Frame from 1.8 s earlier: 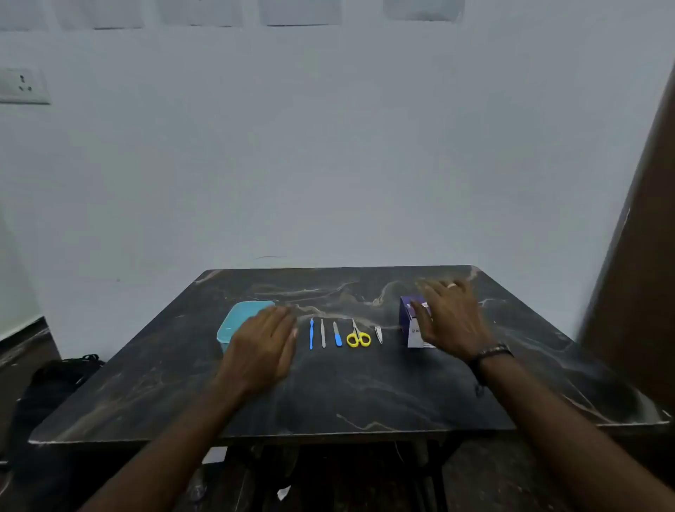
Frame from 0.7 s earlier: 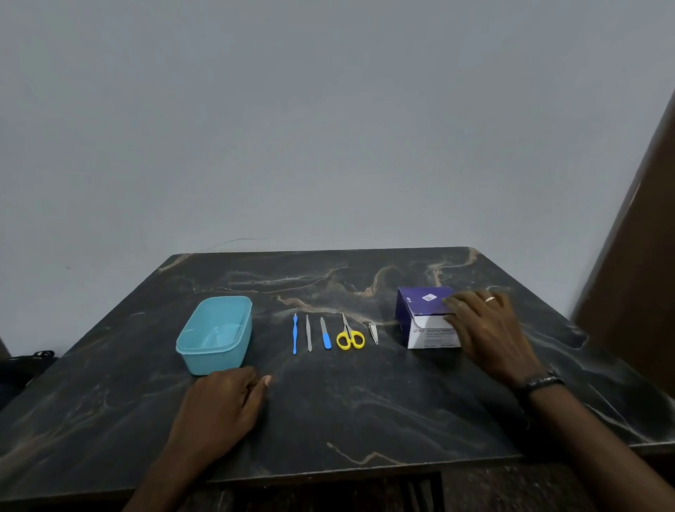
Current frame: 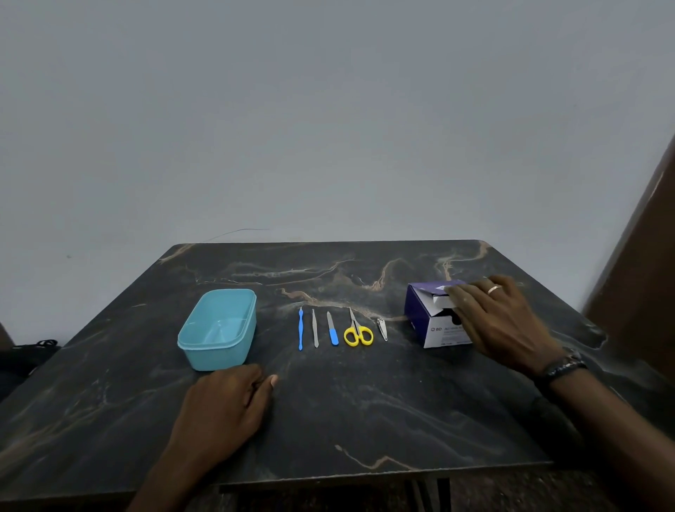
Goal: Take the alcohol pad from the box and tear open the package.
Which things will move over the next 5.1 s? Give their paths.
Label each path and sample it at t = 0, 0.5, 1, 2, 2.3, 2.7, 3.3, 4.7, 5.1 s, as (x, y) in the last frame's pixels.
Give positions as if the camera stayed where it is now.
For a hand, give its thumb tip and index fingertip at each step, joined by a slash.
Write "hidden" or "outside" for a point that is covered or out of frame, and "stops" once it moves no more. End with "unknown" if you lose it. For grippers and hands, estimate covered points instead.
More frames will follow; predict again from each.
purple and white cardboard box: (436, 314) (437, 312) (440, 313) (442, 314) (442, 314) (441, 314) (447, 317) stops
white printed alcohol pad packet: hidden hidden hidden hidden hidden hidden hidden (343, 301) (328, 302)
left hand: (274, 379)/(248, 405) (274, 380)/(247, 405) (275, 382)/(248, 407) (274, 384)/(246, 407) (274, 383)/(244, 407) (275, 382)/(245, 407) (274, 379)/(246, 404) (332, 294)/(335, 298) (323, 301)/(327, 301)
right hand: (463, 307)/(457, 285) (476, 297)/(461, 277) (455, 307)/(455, 310) (454, 311)/(442, 311) (455, 310)/(444, 312) (449, 299)/(451, 306) (486, 310)/(465, 300) (348, 300)/(347, 294) (350, 301)/(342, 292)

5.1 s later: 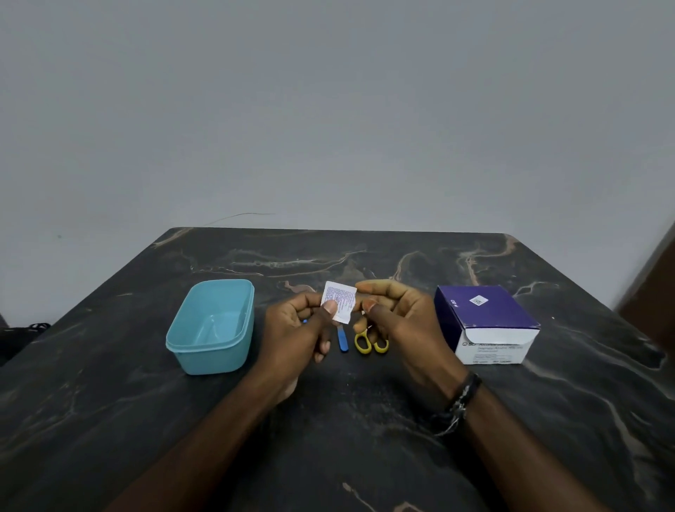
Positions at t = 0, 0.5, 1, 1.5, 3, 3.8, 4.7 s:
left hand: (332, 301)/(337, 301) (333, 301)/(337, 291) (336, 303)/(340, 296) (337, 304)/(336, 295) (341, 313)/(345, 294) (326, 297)/(333, 294) (300, 299)/(309, 303)
right hand: (365, 302)/(356, 292) (353, 308)/(350, 296) (355, 312)/(360, 301) (358, 309)/(357, 306) (360, 308)/(352, 303) (383, 307)/(370, 302) (400, 254)/(403, 264)

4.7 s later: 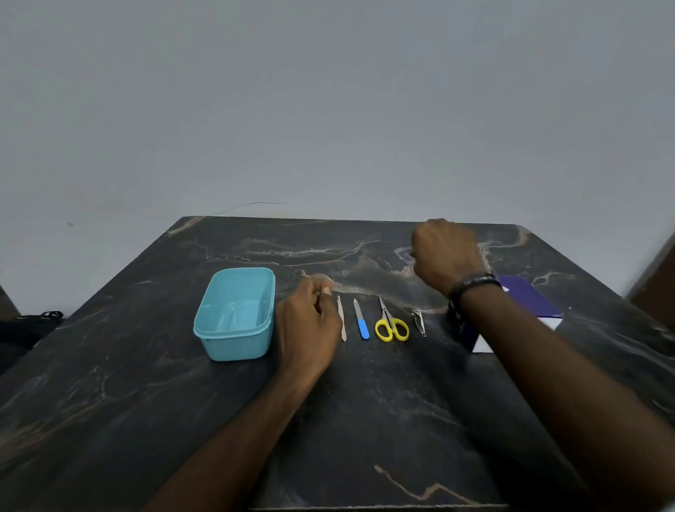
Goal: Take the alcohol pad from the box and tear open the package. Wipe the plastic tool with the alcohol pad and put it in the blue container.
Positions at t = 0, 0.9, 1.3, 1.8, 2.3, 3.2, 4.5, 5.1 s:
small white alcohol pad: hidden (375, 271) (373, 282) (374, 280) (376, 274) (378, 259) (386, 256) (372, 264)
blue plastic cuticle tool: hidden (326, 302) (326, 302) (338, 287) (352, 270) (377, 285) (371, 280) (370, 288)
left hand: (323, 286)/(332, 291) (313, 304)/(313, 315) (320, 302)/(314, 322) (325, 303)/(320, 313) (351, 275)/(352, 288) (376, 287)/(377, 293) (376, 289)/(372, 286) (380, 294)/(371, 290)
right hand: (421, 243)/(425, 253) (380, 270)/(375, 267) (377, 288)/(372, 284) (376, 286)/(373, 286) (379, 277)/(382, 263) (386, 263)/(377, 260) (393, 255)/(384, 256) (377, 265)/(366, 266)

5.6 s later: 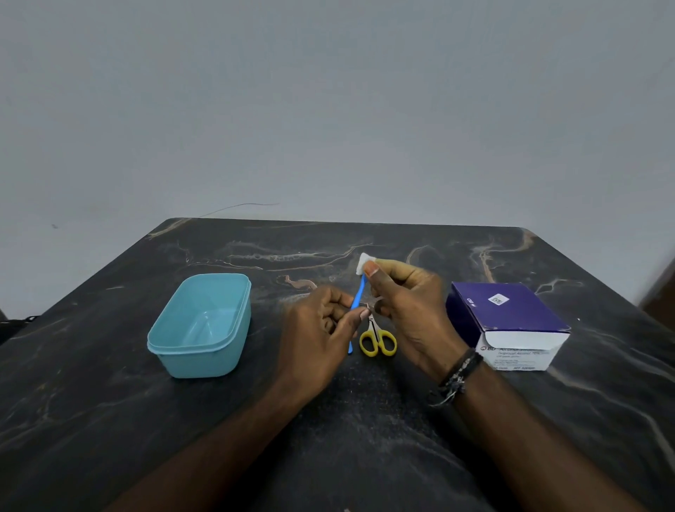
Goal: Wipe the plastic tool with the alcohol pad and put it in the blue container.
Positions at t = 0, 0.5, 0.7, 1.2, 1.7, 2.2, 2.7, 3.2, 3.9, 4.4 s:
small white alcohol pad: (365, 263) (359, 268) (367, 262) (367, 262) (347, 272) (358, 266) (348, 275) (365, 264) (353, 274) (345, 300)
blue plastic cuticle tool: (358, 298) (354, 299) (359, 298) (359, 298) (347, 292) (344, 287) (349, 294) (331, 286) (333, 285) (326, 284)
left hand: (365, 308)/(356, 304) (361, 308)/(352, 303) (365, 309)/(357, 304) (365, 310)/(356, 304) (357, 301)/(349, 297) (353, 297)/(343, 295) (358, 302)/(348, 302) (336, 281)/(333, 275) (337, 282)/(331, 277) (325, 271)/(330, 276)
right hand: (365, 265)/(357, 266) (357, 269)/(351, 271) (369, 265)/(360, 265) (370, 264)/(363, 264) (357, 273)/(347, 270) (368, 262)/(354, 267) (356, 274)/(345, 272) (367, 260)/(356, 276) (364, 275)/(357, 272) (346, 295)/(341, 307)

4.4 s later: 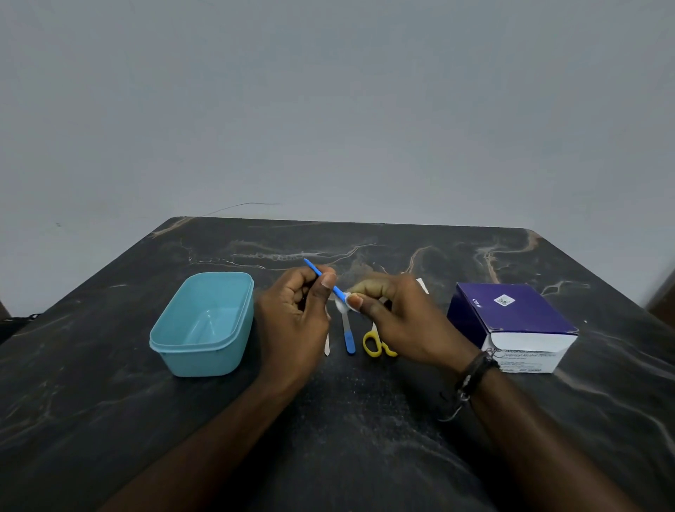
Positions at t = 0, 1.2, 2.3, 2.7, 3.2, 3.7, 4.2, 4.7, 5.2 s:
small white alcohol pad: (348, 300) (359, 271) (356, 271) (351, 281) (359, 268) (381, 256) (347, 282) (389, 251) (348, 284)
blue plastic cuticle tool: (329, 283) (366, 258) (360, 275) (356, 268) (362, 274) (376, 288) (352, 268) (378, 293) (353, 270)
left hand: (329, 270)/(333, 275) (359, 297)/(366, 306) (363, 314)/(362, 324) (356, 301)/(352, 318) (363, 308)/(364, 320) (368, 318)/(366, 332) (354, 298)/(350, 316) (368, 321)/(360, 336) (354, 299)/(348, 318)
right hand: (350, 294)/(344, 307) (365, 271)/(352, 278) (358, 271)/(347, 283) (354, 281)/(344, 292) (362, 269)/(349, 283) (380, 255)/(367, 266) (350, 284)/(341, 296) (388, 251)/(373, 262) (351, 287)/(344, 299)

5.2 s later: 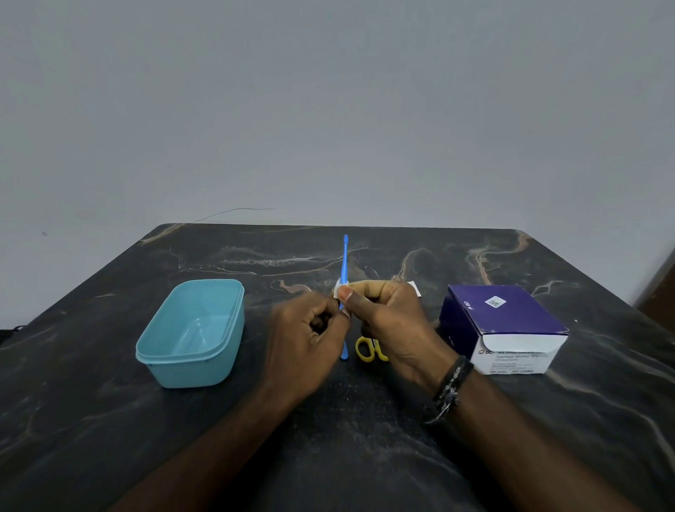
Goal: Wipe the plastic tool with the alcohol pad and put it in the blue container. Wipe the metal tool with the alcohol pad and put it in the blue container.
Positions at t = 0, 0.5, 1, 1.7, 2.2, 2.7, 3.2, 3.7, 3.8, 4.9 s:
small white alcohol pad: (340, 289) (378, 259) (337, 290) (379, 261) (392, 257) (383, 259) (375, 262) (375, 262) stops
blue plastic cuticle tool: (344, 274) (367, 297) (339, 274) (366, 296) (345, 241) (200, 296) (223, 323) hidden hidden hidden
slim silver metal tool: hidden hidden hidden hidden (327, 340) (327, 340) (327, 340) (327, 340) (331, 334) (362, 280)
left hand: (346, 304)/(339, 323) (358, 328)/(353, 341) (342, 303)/(336, 328) (349, 318)/(350, 344) (346, 280)/(339, 295) (188, 327)/(160, 322) (189, 339)/(177, 341) (320, 305)/(321, 310) (326, 312)/(320, 327) (359, 292)/(355, 290)
right hand: (342, 291)/(336, 304) (377, 258)/(365, 270) (337, 290)/(330, 304) (379, 257)/(370, 264) (391, 252)/(383, 261) (384, 256)/(375, 264) (376, 260)/(368, 268) (378, 261)/(369, 269) (379, 262)/(370, 269) (380, 265)/(375, 263)

